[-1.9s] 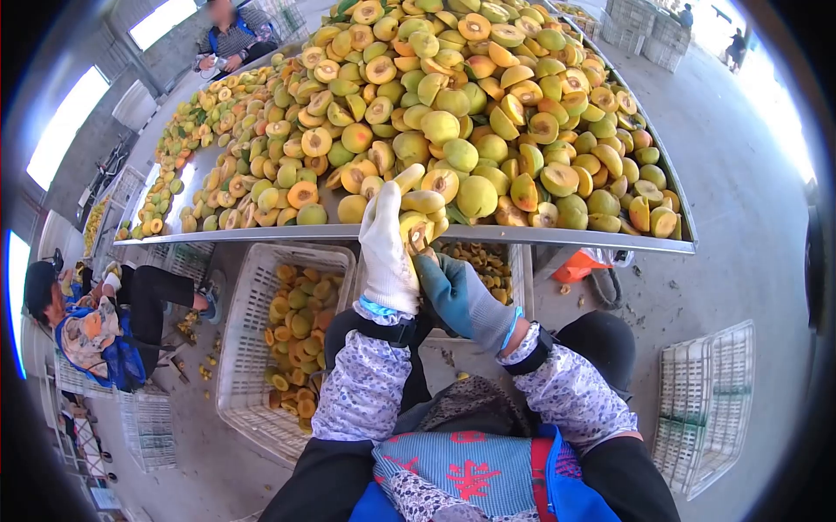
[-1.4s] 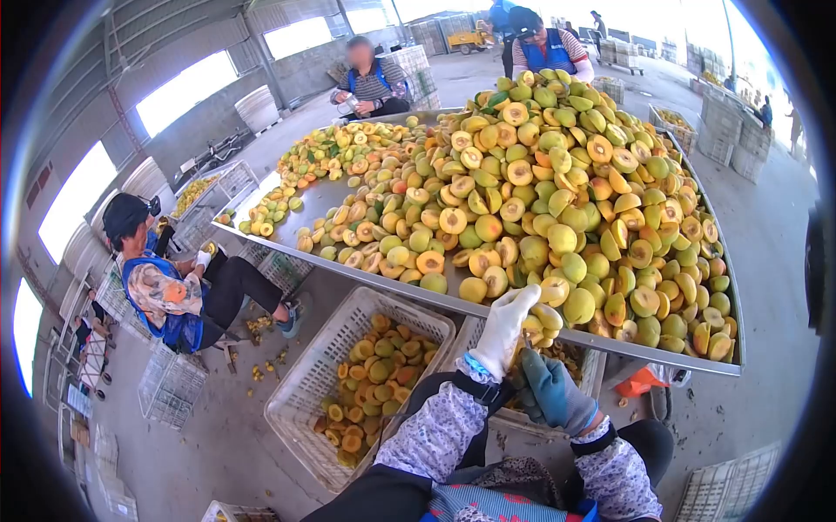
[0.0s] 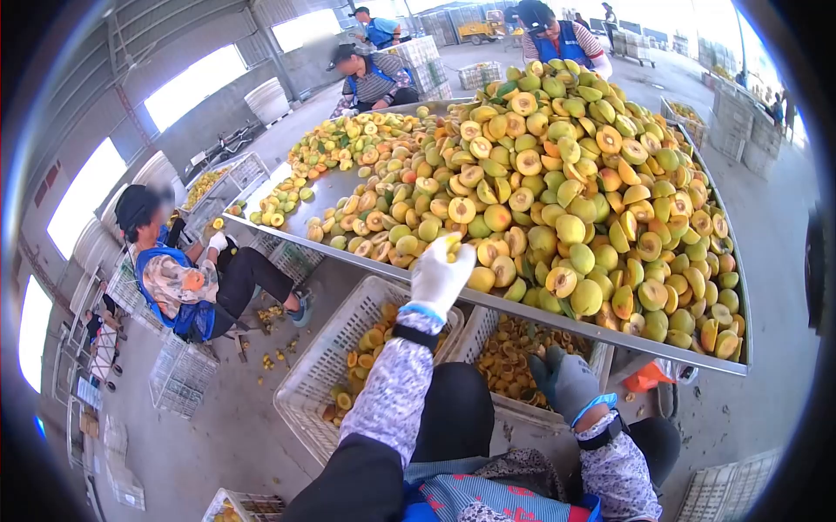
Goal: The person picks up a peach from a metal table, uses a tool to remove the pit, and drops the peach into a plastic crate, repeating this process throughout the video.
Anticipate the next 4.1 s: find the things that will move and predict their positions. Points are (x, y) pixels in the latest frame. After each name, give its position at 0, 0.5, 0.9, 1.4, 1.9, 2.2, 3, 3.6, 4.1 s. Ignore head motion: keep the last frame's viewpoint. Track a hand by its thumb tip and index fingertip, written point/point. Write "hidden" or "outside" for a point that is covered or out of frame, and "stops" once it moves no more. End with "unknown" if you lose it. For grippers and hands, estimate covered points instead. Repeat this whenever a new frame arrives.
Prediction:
metal loop pitting tool: (539, 332) (537, 308) (535, 285) (515, 284) (509, 303) (509, 308) (523, 324) hidden hidden
peach half: hidden hidden (512, 264) (506, 268) (498, 289) (507, 292) (522, 302) hidden hidden
left hand: (465, 247)/(452, 239) (504, 241)/(490, 230) (494, 234)/(511, 234) (475, 243)/(508, 237) (480, 253)/(510, 253) (491, 252)/(522, 259) (502, 254)/(534, 262) (439, 256)/(440, 255) (518, 253)/(514, 233)
right hand: (534, 361)/(544, 362) (531, 361)/(542, 360) (526, 307)/(525, 313) (507, 300)/(513, 305) (501, 315)/(493, 323) (503, 319)/(498, 346) (521, 336)/(519, 372) (540, 354)/(550, 355) (546, 352)/(555, 351)

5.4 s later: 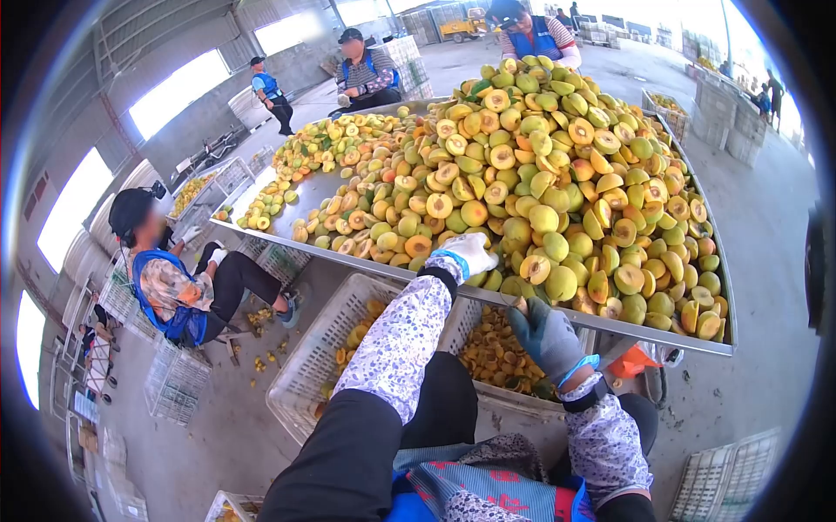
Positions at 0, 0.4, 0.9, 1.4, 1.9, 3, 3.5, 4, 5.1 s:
metal loop pitting tool: (520, 305) (524, 279) (513, 283) (509, 288) (517, 292) hidden (511, 324) (499, 320) hidden
peach half: hidden (502, 250) (505, 273) (504, 275) (516, 274) (521, 287) (521, 308) (505, 300) hidden
left hand: (496, 257)/(479, 245) (476, 221)/(509, 223) (478, 243)/(510, 240) (482, 254)/(505, 247) (500, 249)/(523, 250) (521, 254)/(538, 268) (538, 276)/(547, 305) (479, 250)/(518, 259) (482, 247)/(481, 233)
right hand: (515, 310)/(524, 314) (519, 295)/(523, 301) (509, 296)/(517, 305) (501, 300)/(502, 304) (515, 301)/(504, 326) (512, 314)/(507, 348) (512, 328)/(513, 364) (508, 332)/(500, 358) (519, 346)/(528, 345)

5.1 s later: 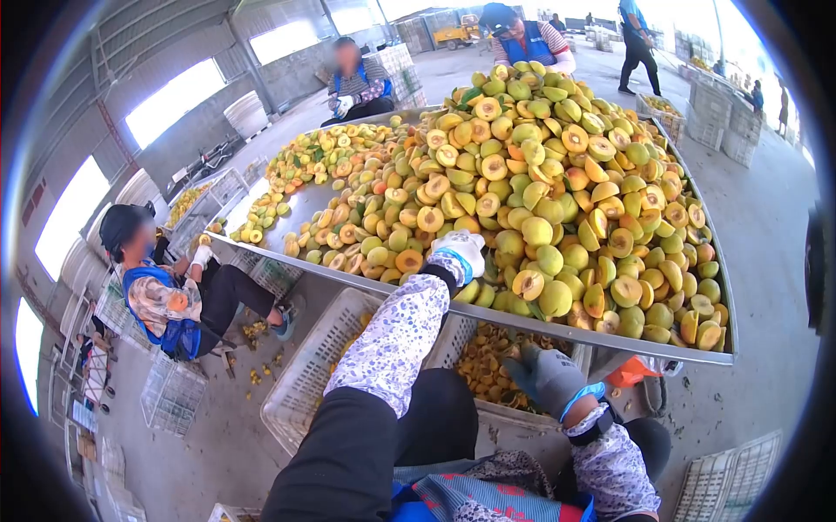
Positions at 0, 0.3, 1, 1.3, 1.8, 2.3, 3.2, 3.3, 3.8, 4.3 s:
metal loop pitting tool: hidden hidden (532, 298) (525, 300) (501, 313) (501, 325) hidden hidden hidden (518, 297)
peach half: hidden hidden (501, 259) (518, 288) (496, 301) (506, 314) hidden hidden hidden hidden
peach half: (413, 281) (413, 281) (413, 281) (413, 281) (413, 281) (413, 281) (413, 281) (413, 281) (447, 281) (500, 281)
left hand: (474, 262)/(473, 247) (475, 270)/(477, 253) (483, 245)/(504, 229) (504, 272)/(522, 266) (471, 268)/(503, 270) (493, 271)/(523, 293) (346, 293)/(341, 295) (376, 279)/(367, 279) (436, 281)/(428, 265) (496, 271)/(509, 251)
right hand: (512, 365)/(521, 363) (510, 365)/(520, 364) (524, 317)/(526, 324) (520, 313)/(517, 319) (494, 325)/(489, 342) (504, 331)/(499, 372) (509, 361)/(520, 362) (502, 362)/(515, 363) (499, 361)/(510, 359) (511, 316)/(512, 317)

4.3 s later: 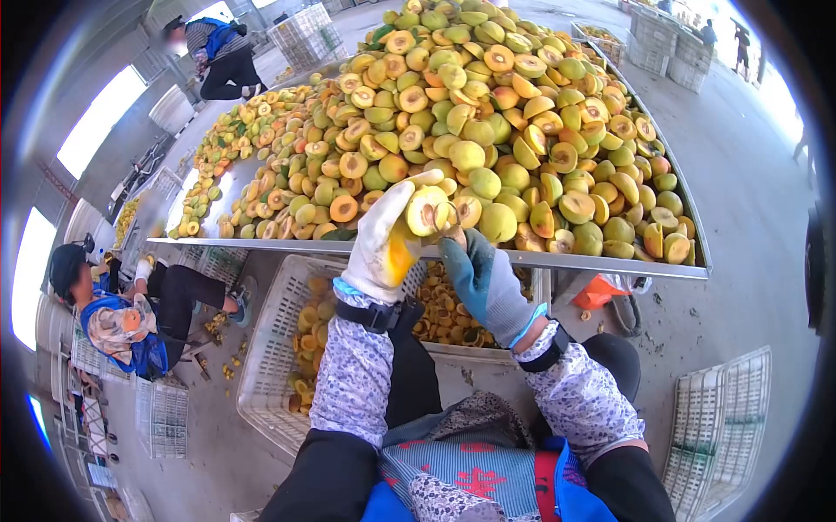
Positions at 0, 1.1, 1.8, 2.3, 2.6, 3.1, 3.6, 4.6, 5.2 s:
metal loop pitting tool: (451, 226) (436, 262) (439, 271) (450, 274) (455, 275) (453, 231) (443, 253) (439, 260) (442, 266)
peach half: (427, 211) (436, 249) (438, 254) hidden hidden hidden hidden hidden hidden
peach half: (393, 222) (393, 222) (393, 222) (393, 222) (392, 203) (441, 217) (437, 239) (430, 246) (437, 252)
left hand: (417, 199)/(430, 176) (413, 201)/(452, 221) (408, 204)/(436, 219) (364, 226)/(345, 204) (404, 203)/(396, 189) (409, 194)/(442, 189) (407, 207)/(447, 201) (408, 214)/(418, 188) (412, 208)/(445, 201)
right hand: (445, 248)/(448, 250) (442, 270)/(444, 313) (445, 287)/(450, 326) (460, 296)/(474, 296) (453, 287)/(464, 284) (446, 248)/(446, 250) (435, 267)/(435, 271) (431, 272)/(419, 284) (437, 273)/(438, 294)

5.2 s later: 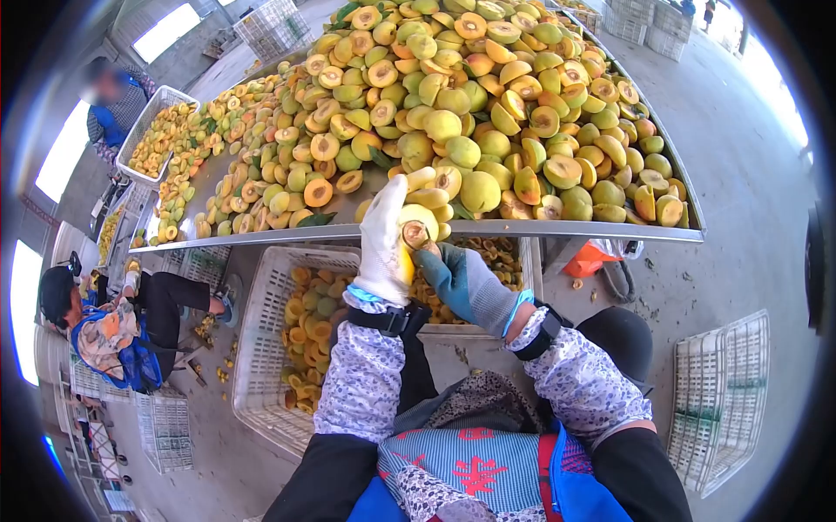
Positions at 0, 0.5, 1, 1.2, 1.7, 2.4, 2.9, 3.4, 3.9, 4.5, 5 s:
metal loop pitting tool: (423, 241) (430, 244) (428, 244) (432, 246) (445, 251) (444, 232) (443, 220) (425, 203) (431, 229) (418, 233) (430, 243)
peach half: (417, 226) (422, 231) (429, 231) (440, 231) (434, 224) hidden hidden hidden hidden hidden hidden
peach half: (363, 211) (363, 211) (363, 211) (363, 211) (363, 211) (374, 204) (393, 195) (405, 187) (425, 208) (419, 220) (438, 227)
left hand: (386, 181)/(422, 172) (387, 184)/(429, 174) (410, 179)/(457, 188) (432, 176)/(474, 194) (396, 172)/(436, 162) (386, 208)/(360, 191) (400, 190)/(387, 175) (365, 147)/(412, 157) (393, 169)/(435, 175) (393, 174)/(437, 175) (411, 173)/(459, 181)
right hand: (419, 249)/(422, 271) (424, 253)/(433, 277) (435, 255)/(445, 303) (440, 254)/(451, 303) (438, 261)/(443, 294) (469, 264)/(486, 269) (435, 230)/(444, 237) (424, 226)/(430, 229) (422, 245)/(428, 252) (426, 240)/(433, 292) (436, 247)/(449, 298)

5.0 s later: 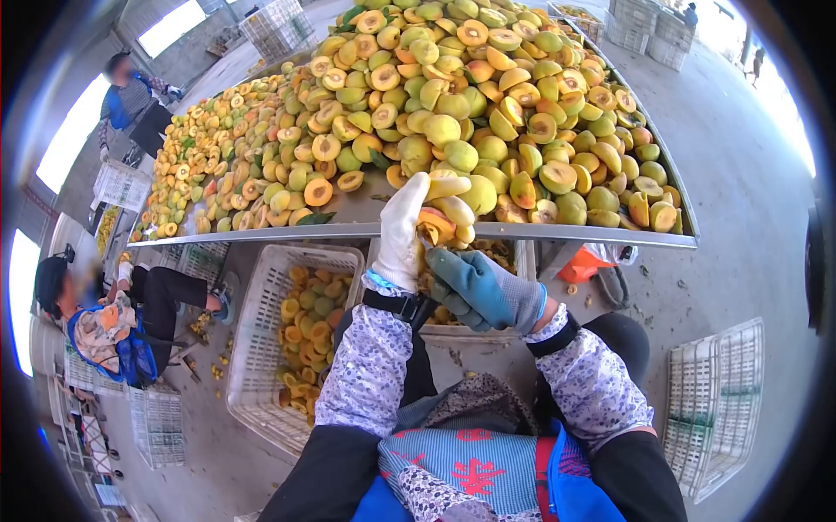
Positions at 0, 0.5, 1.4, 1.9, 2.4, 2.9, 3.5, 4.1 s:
metal loop pitting tool: (427, 243) (424, 236) (419, 225) (425, 217) (419, 235) (417, 250) (426, 251) (434, 252)
peach half: hidden hidden (372, 194) (410, 208) (405, 221) (411, 224) hidden hidden
peach half: (350, 181) (350, 181) (350, 181) (350, 181) (350, 181) (350, 181) (350, 181) (367, 189)
left hand: (411, 174)/(456, 183) (286, 208)/(298, 207) (369, 179)/(371, 170) (367, 175)/(411, 171) (359, 184)/(406, 189) (379, 174)/(432, 182) (277, 205)/(287, 204) (366, 182)/(355, 166)
right hand: (433, 247)/(444, 296) (464, 276)/(480, 278) (408, 242)/(411, 243) (418, 231)/(424, 235) (410, 248)/(408, 258) (415, 249)/(426, 293) (459, 280)/(476, 281) (431, 265)/(445, 262)

